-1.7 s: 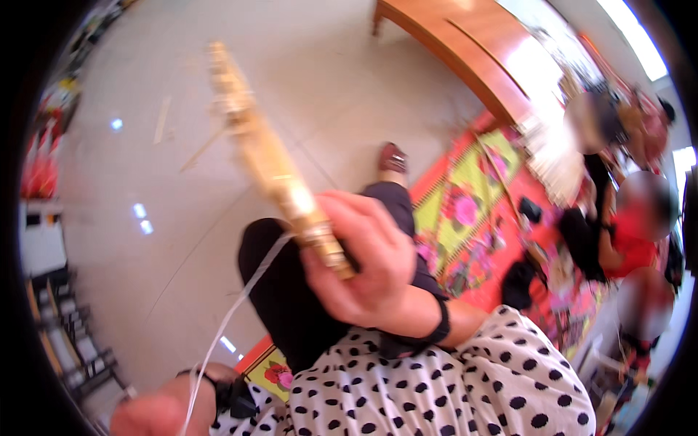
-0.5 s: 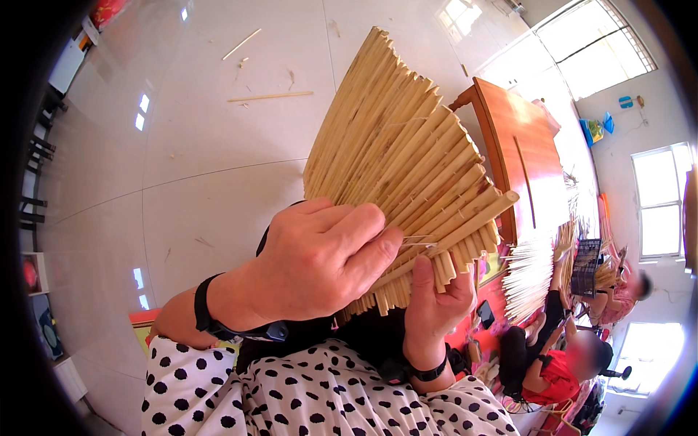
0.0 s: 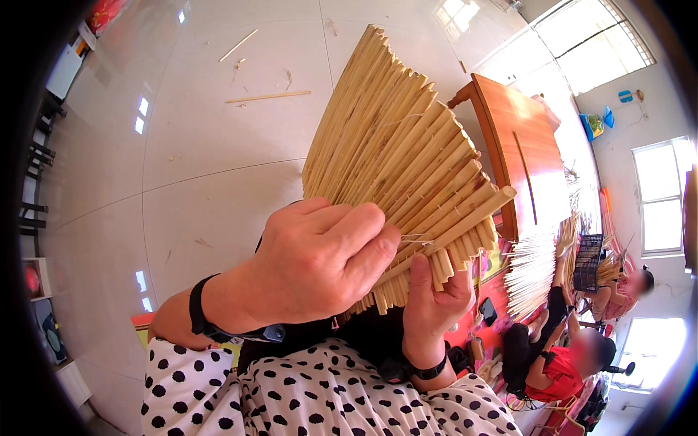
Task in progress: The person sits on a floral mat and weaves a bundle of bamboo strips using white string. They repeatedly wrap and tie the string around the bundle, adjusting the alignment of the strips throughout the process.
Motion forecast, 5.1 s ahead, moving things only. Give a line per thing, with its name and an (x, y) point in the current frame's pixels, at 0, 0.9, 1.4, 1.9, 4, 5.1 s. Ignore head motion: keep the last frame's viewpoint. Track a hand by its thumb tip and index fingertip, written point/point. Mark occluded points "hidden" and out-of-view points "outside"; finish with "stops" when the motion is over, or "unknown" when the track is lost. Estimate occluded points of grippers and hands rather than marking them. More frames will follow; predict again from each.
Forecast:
woven bamboo strip panel: (396, 161) (396, 160) (395, 171) (394, 176) (396, 164) (396, 172)
white string: (414, 239) (406, 239) (402, 238) (391, 236) (419, 238) (384, 236)
left hand: (375, 242)/(385, 234) (368, 239)/(378, 231) (358, 244)/(360, 244) (333, 242)/(343, 240) (374, 244)/(396, 231) (348, 234)/(373, 225)
right hand: (412, 255)/(428, 246) (408, 252)/(425, 241) (404, 253)/(426, 232) (409, 252)/(429, 245) (413, 256)/(426, 244) (393, 262)/(422, 222)

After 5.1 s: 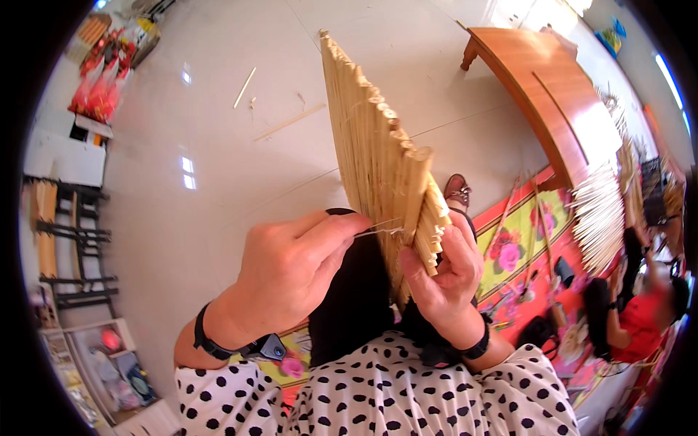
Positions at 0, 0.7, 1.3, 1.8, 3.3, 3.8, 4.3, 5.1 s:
woven bamboo strip panel: (380, 163) (360, 158) (363, 160) (359, 163) (364, 160) (371, 157) stops
white string: (378, 229) (288, 254) (306, 244) (291, 250) (279, 240) hidden hidden hidden
left hand: (345, 235)/(362, 222) (299, 250)/(299, 244) (309, 242)/(313, 236) (290, 252)/(300, 245) (309, 250)/(315, 226) (311, 248)/(307, 217) (316, 237)/(310, 224) (324, 232)/(326, 224)
right hand: (405, 250)/(419, 204) (377, 287)/(387, 208) (377, 281)/(385, 208) (378, 281)/(387, 205) (378, 289)/(387, 203) (381, 290)/(399, 201) (373, 279)/(387, 204) (368, 271)/(382, 205)

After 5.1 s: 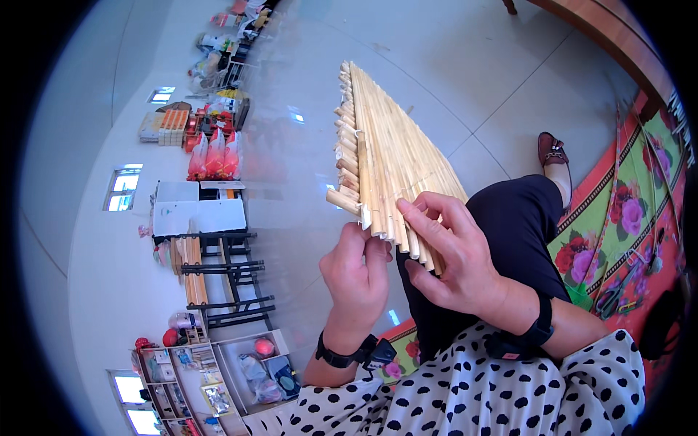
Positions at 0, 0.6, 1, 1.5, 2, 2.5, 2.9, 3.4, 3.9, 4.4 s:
woven bamboo strip panel: (390, 161) (392, 159) (394, 159) (396, 155) (400, 155) (403, 149) (398, 153) (396, 152) (379, 193) (355, 205)
left hand: (375, 232)/(375, 226) (383, 227)/(364, 207) (364, 236)/(352, 208) (363, 231)/(352, 205) (416, 209)/(348, 189) (405, 205)/(346, 177) (397, 206)/(327, 171) (402, 208)/(319, 169) (345, 153)/(362, 149) (311, 218)/(318, 201)
right hand: (421, 260)/(404, 202) (423, 258)/(409, 195) (430, 255)/(414, 194) (433, 252)/(416, 193) (432, 249)/(412, 195) (431, 250)/(408, 193) (432, 252)/(406, 197) (427, 244)/(411, 192) (420, 270)/(383, 239) (434, 231)/(417, 197)

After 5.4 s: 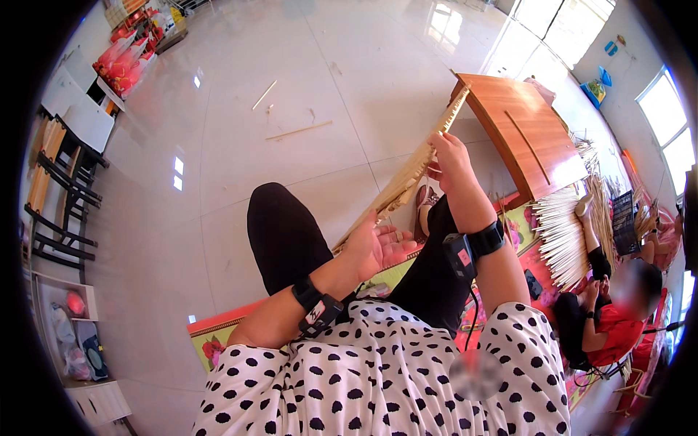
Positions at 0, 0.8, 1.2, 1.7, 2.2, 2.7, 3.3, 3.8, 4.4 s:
woven bamboo strip panel: (406, 178) (383, 171) (376, 171) stops
left hand: (374, 210)/(400, 230) (270, 178)/(283, 188) (261, 181)/(295, 146) (314, 249)/(361, 172) (358, 302)/(377, 189) (372, 296)/(385, 201) (326, 219)/(361, 165) (279, 162)/(353, 157) (331, 205)/(375, 192)
right hand: (428, 137)/(428, 135) (407, 157)/(408, 143) (412, 167)/(416, 145) (376, 223)/(370, 194) (381, 238)/(379, 203) (381, 235)/(386, 202) (386, 226)/(389, 189) (387, 206)/(387, 170) (387, 211)/(392, 192)

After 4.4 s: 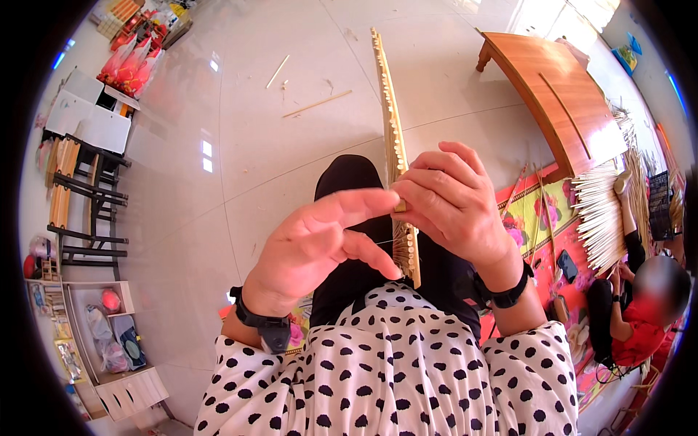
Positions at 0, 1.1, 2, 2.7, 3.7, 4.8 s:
woven bamboo strip panel: (395, 155) (395, 155) (395, 155) (396, 161) (416, 167) (417, 134)
left hand: (316, 221)/(382, 189) (348, 256)/(390, 227) (386, 280)/(398, 262) (386, 202)/(427, 185) (421, 143)/(435, 125) (482, 235)/(456, 142)
right hand: (401, 207)/(404, 186) (400, 227)/(402, 192) (407, 225)/(404, 205) (425, 282)/(422, 243) (442, 180)/(455, 176) (486, 162)/(492, 159)

